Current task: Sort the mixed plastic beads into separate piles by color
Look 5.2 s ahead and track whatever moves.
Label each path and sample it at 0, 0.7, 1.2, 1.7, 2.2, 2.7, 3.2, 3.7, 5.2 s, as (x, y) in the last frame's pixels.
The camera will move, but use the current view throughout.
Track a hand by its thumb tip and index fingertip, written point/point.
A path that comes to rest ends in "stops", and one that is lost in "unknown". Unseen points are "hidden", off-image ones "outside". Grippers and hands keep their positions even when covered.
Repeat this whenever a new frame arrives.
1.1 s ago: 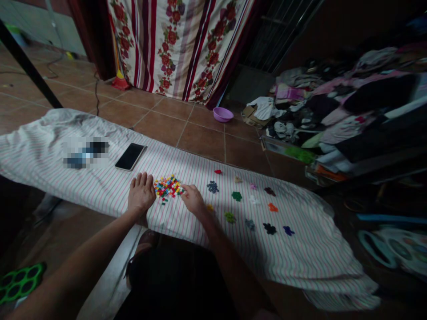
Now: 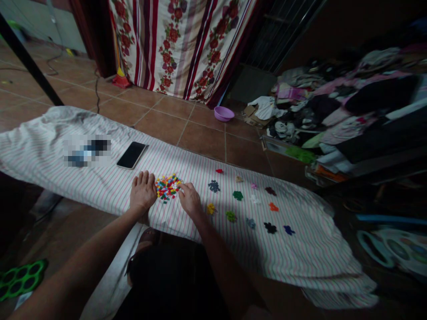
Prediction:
right hand: (180, 192)/(176, 187) (184, 196)/(179, 193) (184, 196)/(181, 195) (221, 195)/(216, 190) (239, 198)/(234, 195) (234, 195)/(232, 191) (235, 195)/(233, 193) (239, 191)/(235, 189) (252, 201)/(251, 196)

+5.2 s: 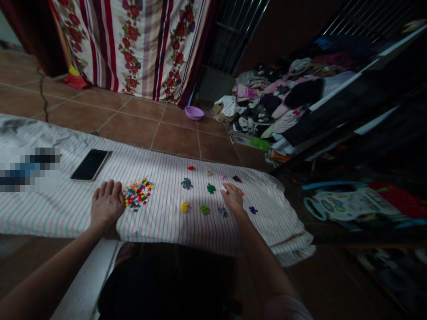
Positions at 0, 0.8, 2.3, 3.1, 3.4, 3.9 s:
right hand: (222, 191)/(221, 186) (223, 189)/(222, 185) (237, 194)/(234, 191) (240, 194)/(237, 190) (239, 190)/(235, 188) (223, 179)/(222, 176)

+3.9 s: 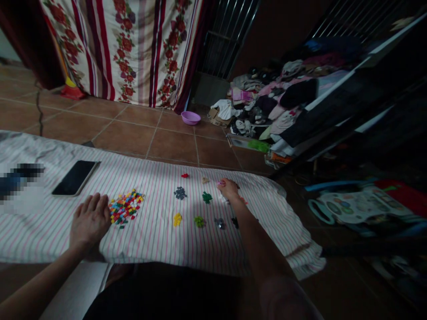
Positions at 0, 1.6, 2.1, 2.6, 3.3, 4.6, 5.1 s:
white plastic bead: hidden (204, 191) (187, 201) (170, 211) hidden hidden hidden
left hand: (107, 208)/(106, 197) (169, 181)/(171, 176) (188, 178)/(190, 176) (182, 175)/(185, 174) (195, 179)/(196, 175) (207, 179)/(208, 180) (206, 182)/(209, 182)
right hand: (219, 186)/(219, 182) (206, 191)/(205, 186) unknown

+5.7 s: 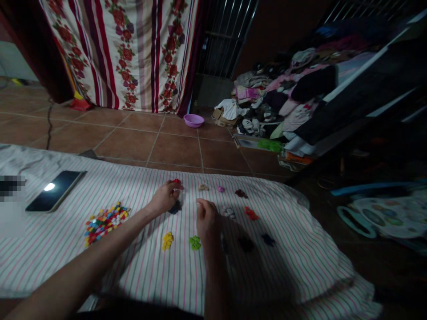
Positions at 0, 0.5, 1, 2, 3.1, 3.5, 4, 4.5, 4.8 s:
left hand: (177, 192)/(183, 191) (107, 207)/(115, 201) (88, 205)/(97, 199) (123, 218)/(125, 204) (124, 220)/(125, 204) (123, 219)/(125, 204) (111, 214)/(122, 202) (101, 217)/(118, 211) (105, 217)/(119, 213)
right hand: (201, 206)/(194, 202) (174, 209)/(166, 204) (127, 223)/(120, 222) (132, 218)/(126, 216) (185, 180)/(184, 178) (185, 181)/(179, 181) (186, 179)/(181, 177) (146, 199)/(142, 198) (129, 214)/(124, 213)

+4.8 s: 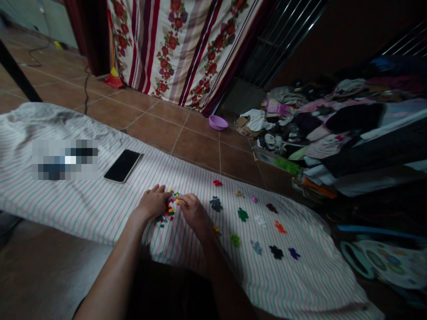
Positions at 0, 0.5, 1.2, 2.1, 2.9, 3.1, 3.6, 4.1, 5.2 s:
red plastic bead: hidden hidden hidden (186, 195) (191, 194) (193, 193) (195, 193) (194, 194) (217, 187)
right hand: (181, 202)/(176, 201) (183, 198)/(177, 197) (186, 197)/(182, 196) (188, 197)/(185, 195) (192, 196)/(190, 194) (194, 197)/(192, 193) (194, 197)/(194, 193) (195, 197)/(192, 194) (216, 192)/(214, 188)

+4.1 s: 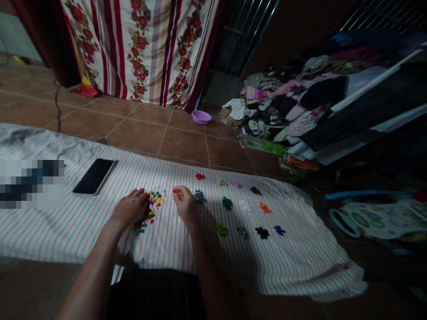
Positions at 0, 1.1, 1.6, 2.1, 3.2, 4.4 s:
red plastic bead: (175, 191) (199, 180) (207, 173) (205, 175) hidden hidden
right hand: (176, 194)/(173, 191) (198, 185)/(196, 182) (207, 175)/(204, 174) (208, 177)/(201, 174) (166, 200)/(161, 199) (164, 204)/(160, 203)

